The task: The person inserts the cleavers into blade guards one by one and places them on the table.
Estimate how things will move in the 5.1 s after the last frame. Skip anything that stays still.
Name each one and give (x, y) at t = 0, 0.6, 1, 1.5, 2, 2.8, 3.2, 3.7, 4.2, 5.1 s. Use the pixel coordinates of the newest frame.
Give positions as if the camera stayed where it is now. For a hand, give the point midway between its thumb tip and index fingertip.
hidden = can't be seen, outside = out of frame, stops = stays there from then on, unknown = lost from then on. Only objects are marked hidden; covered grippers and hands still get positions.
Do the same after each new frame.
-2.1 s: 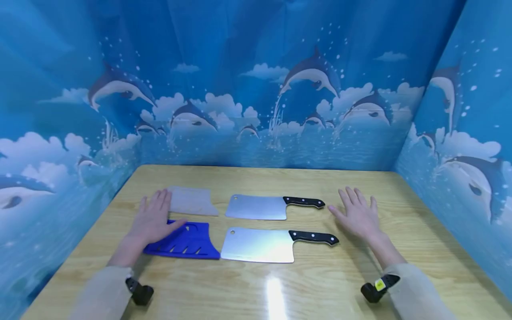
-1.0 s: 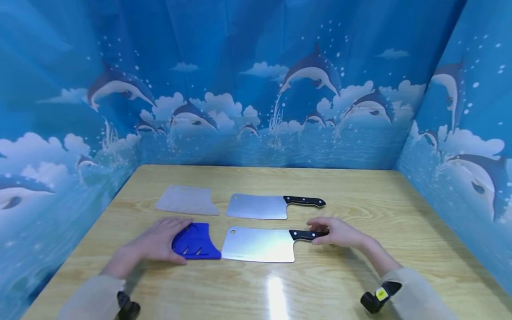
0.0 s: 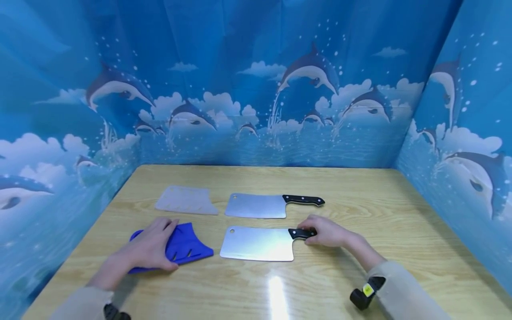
blue blade guard: (166, 247) (183, 239) (198, 234) (204, 233) (210, 232) (211, 228) (213, 232) (214, 238) (214, 239) (210, 248)
cleaver with black handle: (273, 243) (285, 238) (289, 222) (285, 219) (287, 219) (289, 228) (290, 237) (291, 245) (290, 247) (293, 258)
left hand: (177, 243) (193, 236) (207, 233) unknown
right hand: (301, 235) (306, 232) (312, 222) (309, 219) (308, 217) (307, 225) (309, 231) (306, 236) (308, 239) (311, 250)

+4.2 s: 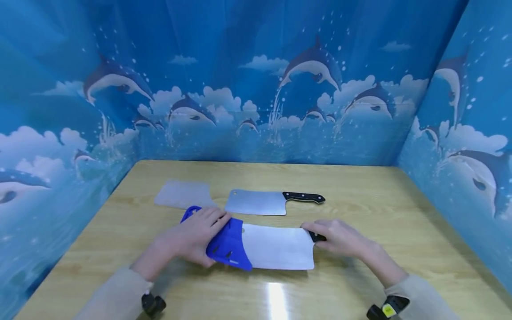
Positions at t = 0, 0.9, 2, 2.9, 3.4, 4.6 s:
cleaver with black handle: (290, 244) (294, 255) (292, 254) (289, 248) stops
left hand: (224, 240) (226, 248) (234, 248) (235, 244) stops
right hand: (308, 236) (312, 248) (312, 245) (307, 241) stops

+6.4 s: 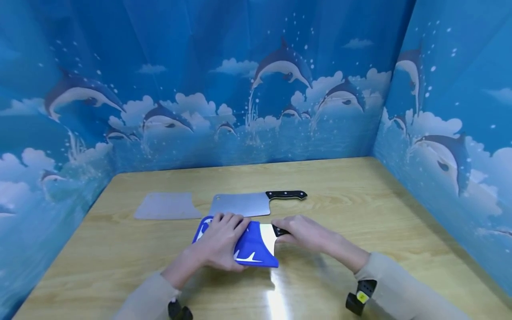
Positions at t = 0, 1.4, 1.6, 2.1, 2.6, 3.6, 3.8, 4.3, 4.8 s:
blue blade guard: (232, 241) (202, 243) (199, 243) (198, 249) (199, 253) stops
cleaver with black handle: (256, 241) (212, 244) (209, 245) (208, 250) (212, 255) stops
left hand: (249, 243) (213, 242) (210, 243) (210, 247) (184, 218) (177, 204) (180, 204) (179, 207) (177, 208)
right hand: (273, 234) (260, 231) (259, 231) (257, 234) (270, 217) (296, 194) (293, 195) (291, 195) (281, 198)

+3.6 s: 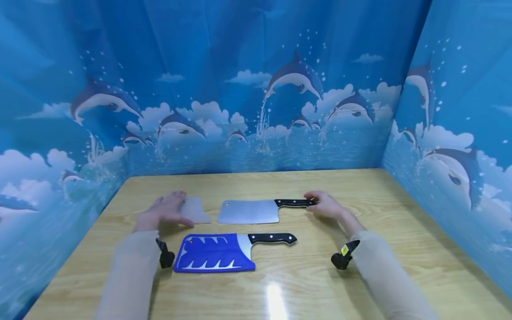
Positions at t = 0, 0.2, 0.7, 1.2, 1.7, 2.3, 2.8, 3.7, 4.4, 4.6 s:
translucent white blade guard: (178, 210) (179, 210) (179, 212) (178, 217) (164, 213) (169, 214) (186, 221) (207, 232) stops
cleaver with black handle: (262, 211) (262, 211) (262, 212) (262, 212) (262, 212) (270, 215) (285, 209) (286, 216) (282, 216) (281, 215)
left hand: (188, 207) (191, 207) (190, 211) (188, 211) (172, 207) (179, 209) (197, 220) (219, 233) stops
right hand: (305, 202) (302, 202) (300, 203) (290, 205) (285, 207) (293, 212) (303, 210) (307, 214) (302, 215) (300, 214)

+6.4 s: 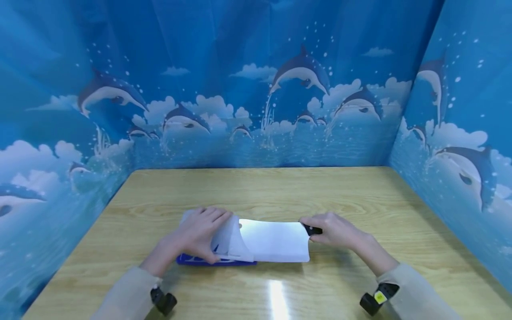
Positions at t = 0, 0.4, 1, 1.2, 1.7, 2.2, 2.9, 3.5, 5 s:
translucent white blade guard: (213, 235) (213, 238) (213, 243) (212, 243) (207, 245) (206, 243) (223, 238) (229, 238) (233, 239)
cleaver with black handle: (286, 239) (286, 241) (285, 246) (284, 247) (283, 251) (280, 248) (261, 239) (264, 238) (257, 240)
left hand: (226, 236) (225, 239) (226, 247) (226, 247) (225, 248) (226, 246) (241, 240) (246, 240) (251, 242)
right hand: (304, 232) (303, 232) (302, 234) (301, 236) (299, 242) (297, 242) (276, 231) (280, 232) (271, 234)

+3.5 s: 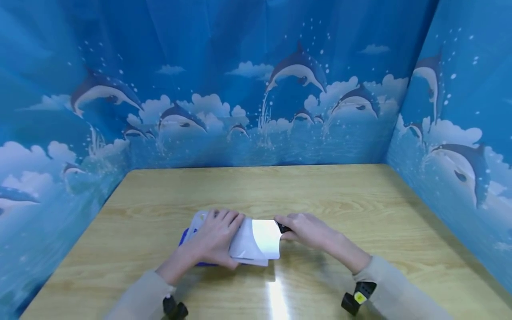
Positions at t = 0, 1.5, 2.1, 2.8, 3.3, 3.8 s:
translucent white blade guard: (226, 238) (229, 240) (221, 238) (225, 217) (224, 201) (223, 207)
cleaver with black handle: (261, 238) (253, 240) (244, 235) (248, 214) (243, 199) (242, 205)
left hand: (243, 240) (248, 242) (239, 239) (217, 215) (216, 199) (215, 204)
right hand: (277, 232) (268, 234) (279, 228) (282, 211) (287, 195) (282, 202)

